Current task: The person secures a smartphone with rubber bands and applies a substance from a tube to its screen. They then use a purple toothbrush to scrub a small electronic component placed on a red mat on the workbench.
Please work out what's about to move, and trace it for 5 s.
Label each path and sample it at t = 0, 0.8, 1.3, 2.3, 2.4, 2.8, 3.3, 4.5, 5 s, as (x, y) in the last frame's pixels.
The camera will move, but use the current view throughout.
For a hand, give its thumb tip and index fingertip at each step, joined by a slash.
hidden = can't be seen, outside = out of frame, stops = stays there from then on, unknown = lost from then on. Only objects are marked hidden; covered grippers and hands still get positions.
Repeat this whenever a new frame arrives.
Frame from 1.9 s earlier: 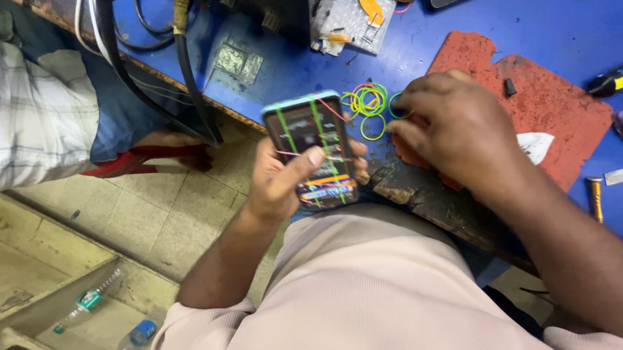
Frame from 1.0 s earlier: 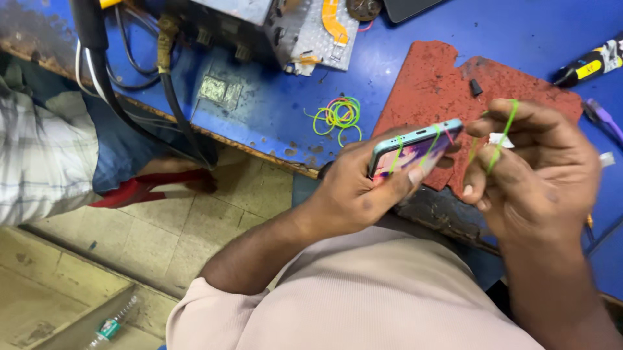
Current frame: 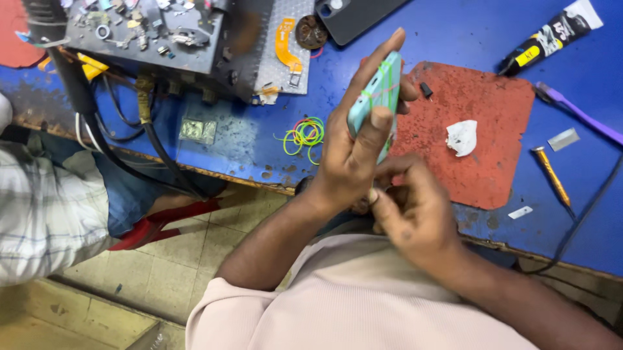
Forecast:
teal smartphone: (377, 102) (387, 153) (310, 125) (325, 128) (335, 127) (344, 116) (352, 125) (309, 114) (369, 127)
green rubber band: (451, 145) (432, 141) (451, 135) (479, 127) (477, 132) (449, 135) (408, 140) hidden hidden
left hand: (386, 116)/(389, 50) (403, 143)/(419, 87) (312, 98)/(305, 49) (331, 114)/(342, 75) (340, 112)/(348, 73) (358, 123)/(339, 81) (337, 123)/(376, 87) (279, 111)/(299, 66) (340, 153)/(365, 75)
right hand: (378, 189)/(389, 164) (422, 170)/(433, 136) unknown

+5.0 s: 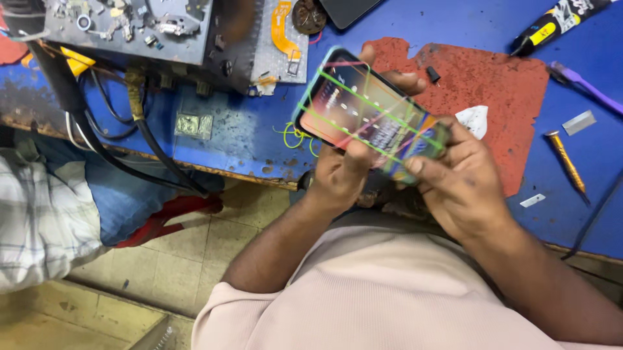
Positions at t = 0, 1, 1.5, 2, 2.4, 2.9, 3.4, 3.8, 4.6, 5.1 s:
teal smartphone: (370, 117) (412, 139) (413, 150) (412, 163) (409, 158) (410, 159) (398, 116) (411, 114) (417, 115) (416, 118)
left hand: (339, 145)/(363, 62) (405, 152)/(411, 122) (413, 159)/(415, 127) (412, 174)/(416, 127) (408, 166)/(415, 124) (412, 169)/(414, 130) (400, 142)/(388, 101) (378, 118)/(400, 98) (375, 125)/(403, 94) (371, 124)/(402, 95)
right hand: (422, 162)/(422, 128) (474, 140)/(502, 91) (462, 143)/(469, 123) (448, 132)/(458, 118) (449, 149)/(455, 133) (446, 153)/(454, 148) (456, 163)/(447, 136) (452, 170)/(433, 127) (413, 193)/(436, 123) (419, 189)/(428, 129)

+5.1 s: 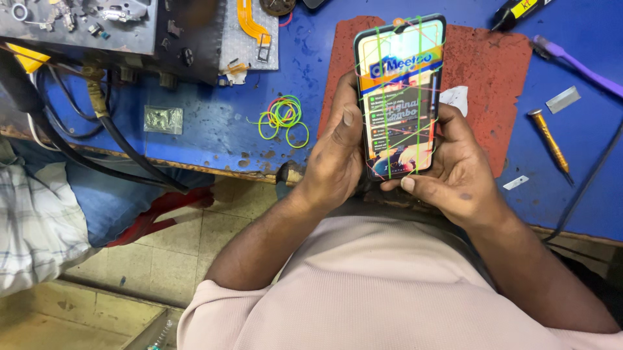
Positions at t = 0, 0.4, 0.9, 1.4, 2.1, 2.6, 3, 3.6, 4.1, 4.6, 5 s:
teal smartphone: (400, 98) (405, 110) (400, 107) (400, 108) (404, 109) (405, 113) (406, 116) (456, 105) (484, 110) (513, 103) (523, 103)
left hand: (346, 109)/(384, 73) (355, 116)/(389, 84) (405, 143)/(382, 78) (401, 145)/(380, 80) (383, 159)/(379, 73) (382, 163)/(380, 75) (378, 155)/(386, 71) (290, 121)/(293, 96) (289, 102)/(270, 60) (261, 100)/(259, 79) (264, 100)/(263, 80)
right hand: (407, 175)/(415, 109) (446, 134)/(404, 117) (452, 137)/(405, 111) (449, 141)/(405, 113) (416, 165)/(406, 117) (423, 174)/(407, 117) (434, 178)/(410, 102) (439, 174)/(448, 92) (465, 168)/(482, 81) (463, 170)/(482, 88) (460, 176)/(481, 89)

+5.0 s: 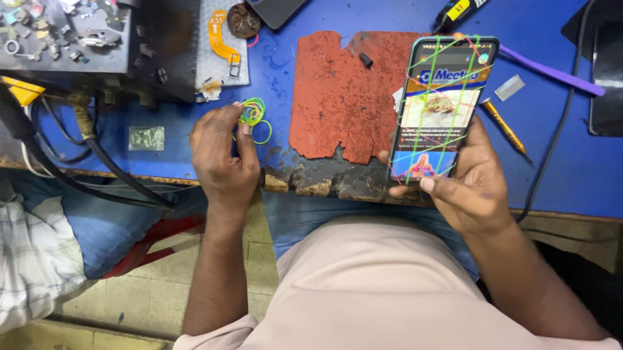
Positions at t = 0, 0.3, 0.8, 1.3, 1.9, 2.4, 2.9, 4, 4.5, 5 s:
teal smartphone: (441, 111) (441, 117) (438, 112) (426, 117) (407, 131) stops
black glue tube: (459, 11) (459, 11) (459, 11) (459, 11) outside (434, 64) (427, 93) (433, 102) stops
small black tube cap: (366, 59) (366, 59) (366, 59) (366, 65) (349, 54) (379, 87) (391, 104) (390, 106) (389, 107) (376, 106)
left hand: (243, 124)/(240, 107) (243, 125)/(240, 107) (237, 125)/(236, 108) (349, 71)/(365, 50) (351, 65)/(344, 56) (369, 94)/(370, 90) (381, 112)/(377, 113) (381, 112)/(377, 114) (380, 112)/(377, 113) (382, 115)/(375, 104)
right hand: (426, 180)/(436, 99) (436, 153)/(432, 109) (415, 179)/(436, 99) (424, 164)/(422, 114) (474, 36)/(465, 4) (452, 99)/(443, 53) (438, 121)/(428, 76) stops

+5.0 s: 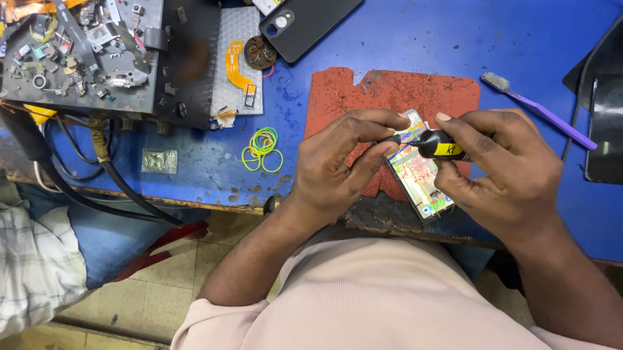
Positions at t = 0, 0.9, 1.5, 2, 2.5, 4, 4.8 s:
teal smartphone: (420, 170) (420, 170) (420, 170) (417, 158) (358, 152) (125, 254) (184, 256)
black glue tube: (448, 147) (438, 156) (505, 53) stops
green rubber band: hidden hidden hidden hidden hidden (240, 141) (313, 162)
left hand: (395, 147)/(389, 137) (398, 150)/(391, 137) (330, 143)/(332, 122) (363, 157)/(355, 120) (383, 141)/(391, 106) (172, 222)/(170, 190) (291, 210)/(299, 179)
right hand: (446, 153)/(441, 116) (431, 169)/(431, 126) (450, 156)/(475, 103) (415, 198)/(466, 116) (411, 195)/(441, 146) (250, 143)/(246, 136) (315, 190)/(304, 161)

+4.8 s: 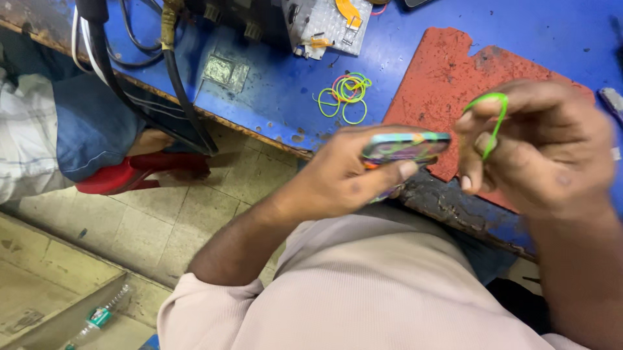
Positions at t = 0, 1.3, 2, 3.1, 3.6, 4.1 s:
teal smartphone: (404, 157) (454, 166) (472, 178) (492, 188) (437, 137) (381, 209)
green rubber band: (494, 119) (434, 178) (521, 151) (506, 179) (434, 121) hidden
left hand: (408, 167)/(425, 139) (438, 186)/(466, 154) (465, 194)/(489, 161) (453, 191)/(494, 153) (458, 141)/(465, 115) (331, 224)/(388, 169)
right hand: (480, 148)/(475, 117) (448, 192)/(490, 145) (542, 175)/(534, 118) (498, 202)/(506, 155) (471, 167)/(506, 134) (400, 207)/(398, 188)

